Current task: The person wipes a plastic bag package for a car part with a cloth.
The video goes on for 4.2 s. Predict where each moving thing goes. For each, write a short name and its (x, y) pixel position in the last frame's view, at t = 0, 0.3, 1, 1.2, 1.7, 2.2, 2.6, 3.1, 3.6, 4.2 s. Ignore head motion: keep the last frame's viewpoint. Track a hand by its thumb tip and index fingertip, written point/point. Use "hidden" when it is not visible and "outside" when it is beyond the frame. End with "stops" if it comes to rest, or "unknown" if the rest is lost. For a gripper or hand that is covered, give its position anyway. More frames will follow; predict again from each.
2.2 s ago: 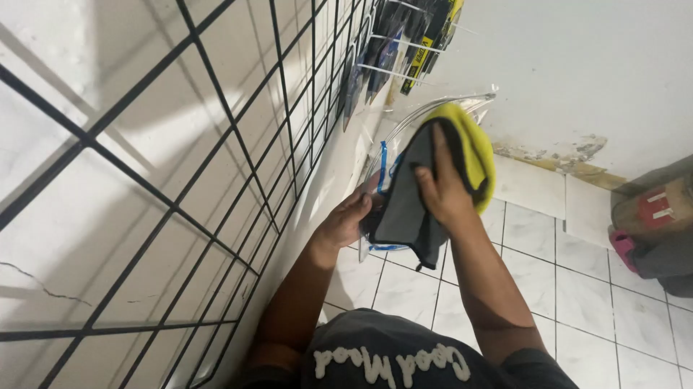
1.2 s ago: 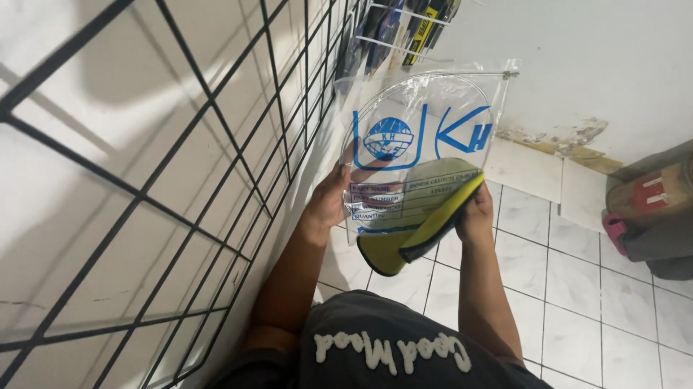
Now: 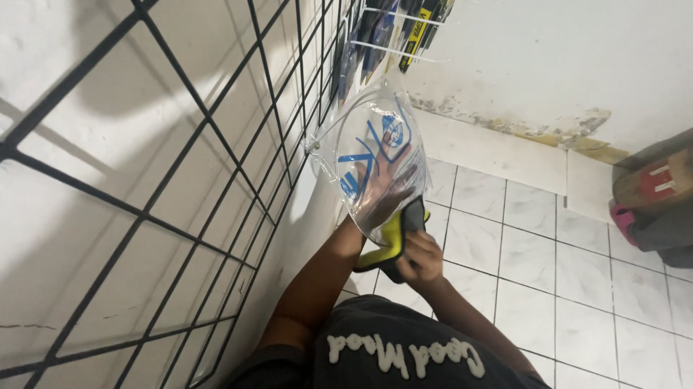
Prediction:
clear plastic bag with blue print holding a cable: (370, 160) (371, 169) (396, 168) (392, 156) (390, 160) (398, 160) (412, 160) (398, 167) (405, 171) (395, 127)
yellow and grey cloth: (396, 240) (418, 253) (375, 220) (390, 214) (380, 225) (383, 222) (388, 217) (421, 219) (387, 227) (408, 202)
left hand: (351, 162)/(389, 136) (347, 160)/(386, 135) (366, 165)/(411, 153) (368, 173)/(404, 160) (378, 195)/(392, 172) (364, 182)/(382, 167) (365, 170)/(395, 156) (377, 158)/(417, 157) (375, 175)/(400, 156) (377, 178)/(393, 157)
right hand: (396, 254)/(397, 249) (450, 239)/(445, 245) (360, 246)/(360, 214) (379, 217)/(385, 185) (372, 230)/(369, 208) (374, 215)/(373, 188) (367, 221)/(366, 198) (408, 221)/(401, 203) (366, 224)/(363, 202) (389, 182)/(396, 148)

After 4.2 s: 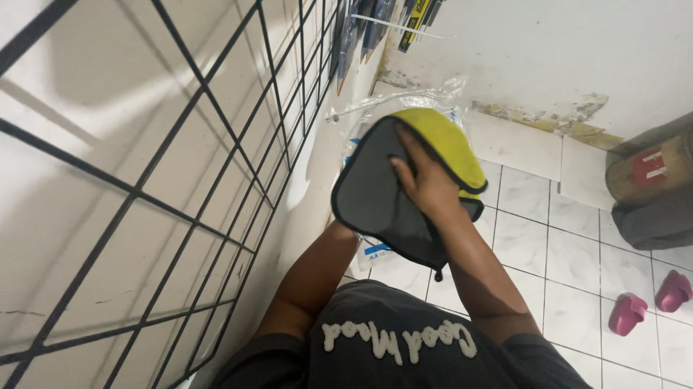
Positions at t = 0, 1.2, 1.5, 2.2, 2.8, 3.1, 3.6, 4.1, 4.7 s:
clear plastic bag with blue print holding a cable: (395, 108) (399, 147) (409, 146) (387, 136) (400, 146) (399, 147) (412, 126) (419, 100) (413, 113)
yellow and grey cloth: (407, 186) (431, 195) (391, 205) (418, 188) (384, 220) (419, 214) (407, 196) (410, 184) (409, 187)
left hand: (375, 161)/(393, 139) (385, 154)/(407, 155) (365, 186)/(371, 158) (381, 161)/(398, 141) (384, 145)/(416, 135) (392, 140)/(426, 133) (385, 167)/(402, 147) (377, 157)/(397, 135) (378, 133)/(426, 128)
right hand: (389, 165)/(397, 130) (413, 196)/(409, 173) (365, 205)/(362, 177) (410, 171)/(427, 136) (369, 222)/(360, 205) (408, 216)/(397, 202) (386, 184)/(394, 149) (381, 165)/(388, 128) (389, 169)/(403, 131)

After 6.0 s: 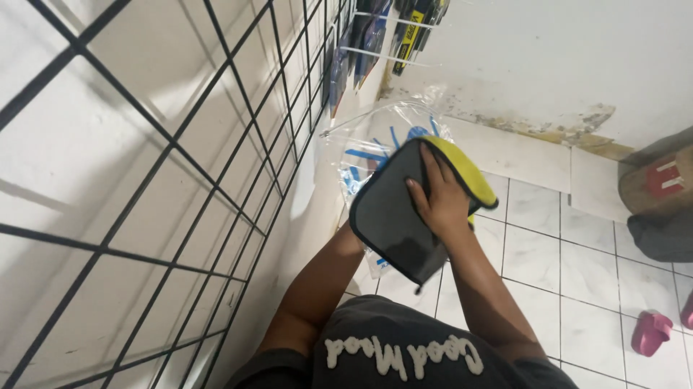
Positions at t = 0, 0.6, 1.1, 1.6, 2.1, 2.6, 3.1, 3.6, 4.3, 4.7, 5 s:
clear plastic bag with blue print holding a cable: (381, 146) (391, 177) (445, 153) (393, 172) (385, 181) (373, 181) (383, 192) (391, 160) (395, 168) hidden hidden
yellow and grey cloth: (417, 205) (431, 229) (447, 208) (425, 233) (420, 230) (405, 241) (525, 219) (407, 218) (397, 225) (391, 225) (400, 209)
left hand: (420, 192)/(418, 153) (359, 152)/(416, 150) (372, 170)/(375, 158) (389, 174)/(403, 174) (387, 176)/(400, 178) (396, 174)/(389, 147) (360, 159)/(399, 144) (384, 193)/(397, 169) (393, 174)/(412, 160) unknown
right hand: (407, 182)/(422, 147) (461, 184)/(458, 170) (472, 189)/(476, 181) (402, 232)/(405, 227) (403, 239)/(409, 234) (418, 254)/(418, 254) (577, 223)/(561, 197) (363, 230)/(365, 201) (370, 237)/(361, 212) (359, 222)/(352, 196) (359, 187)/(359, 161)

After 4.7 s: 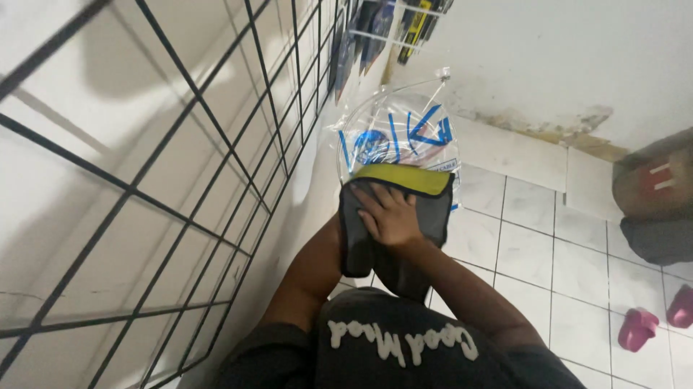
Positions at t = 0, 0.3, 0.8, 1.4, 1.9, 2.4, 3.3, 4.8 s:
clear plastic bag with blue print holding a cable: hidden hidden hidden hidden hidden hidden (422, 138) (401, 158)
yellow and grey cloth: (396, 221) (407, 206) (429, 190) (387, 217) (417, 214) (399, 213) (398, 214) (434, 205)
right hand: (363, 217)/(358, 191) (365, 182)/(367, 155) (414, 177)/(426, 146) (361, 225)/(351, 200) (401, 211)/(396, 186) (368, 193)/(363, 167) (370, 194)/(369, 167) (454, 171)/(481, 142)

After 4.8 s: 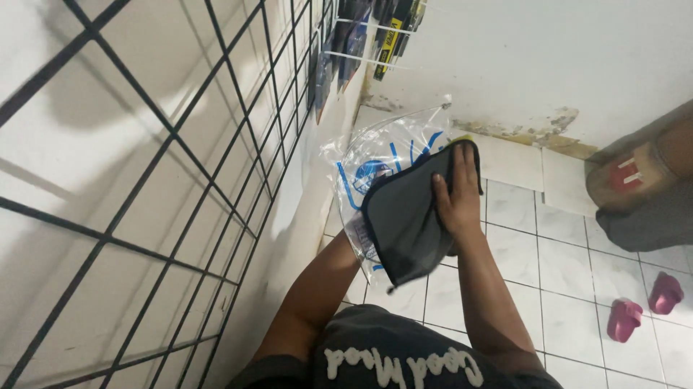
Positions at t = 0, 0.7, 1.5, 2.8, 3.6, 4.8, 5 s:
clear plastic bag with blue print holding a cable: (384, 168) (413, 190) (405, 182) (384, 217) (310, 225) (376, 208) (382, 207)
yellow and grey cloth: (420, 211) (438, 213) (474, 195) (442, 221) (392, 191) (412, 214) (423, 213)
left hand: (389, 175)/(424, 175) (341, 164)/(383, 155) (375, 155)/(383, 144) (383, 166)/(385, 159) (395, 168)/(399, 158) (396, 166)/(395, 161) (380, 158)/(380, 154)
right hand: (437, 177)/(459, 146) (476, 168)/(473, 162) (525, 185)/(523, 172) (466, 198)/(465, 188) (396, 181)/(430, 141) (429, 181)/(425, 177) (449, 188)/(439, 180)

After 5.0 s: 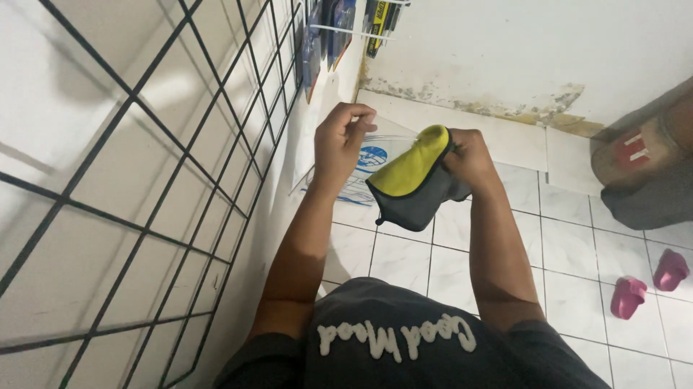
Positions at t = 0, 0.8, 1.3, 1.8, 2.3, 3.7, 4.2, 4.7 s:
clear plastic bag with blue print holding a cable: (374, 168) (372, 195) (390, 158) (351, 205) (364, 160) (377, 144) (384, 154) (376, 165)
yellow and grey cloth: (417, 179) (428, 180) (421, 172) (403, 178) (416, 193) (426, 166) (445, 170) (422, 163)
left hand: (371, 117)/(371, 113) (407, 148)/(407, 129) (398, 134)/(395, 134) (410, 133)/(408, 129) (365, 101)/(361, 96) (355, 85)/(355, 83) (336, 105)/(333, 95) (394, 139)/(388, 137)
right hand: (443, 153)/(433, 145) (445, 155)/(436, 143) (435, 150)/(433, 136) (415, 149)/(411, 142) (443, 177)/(434, 171) (443, 140)/(443, 134) (455, 137)/(458, 134) (422, 142)/(420, 130)

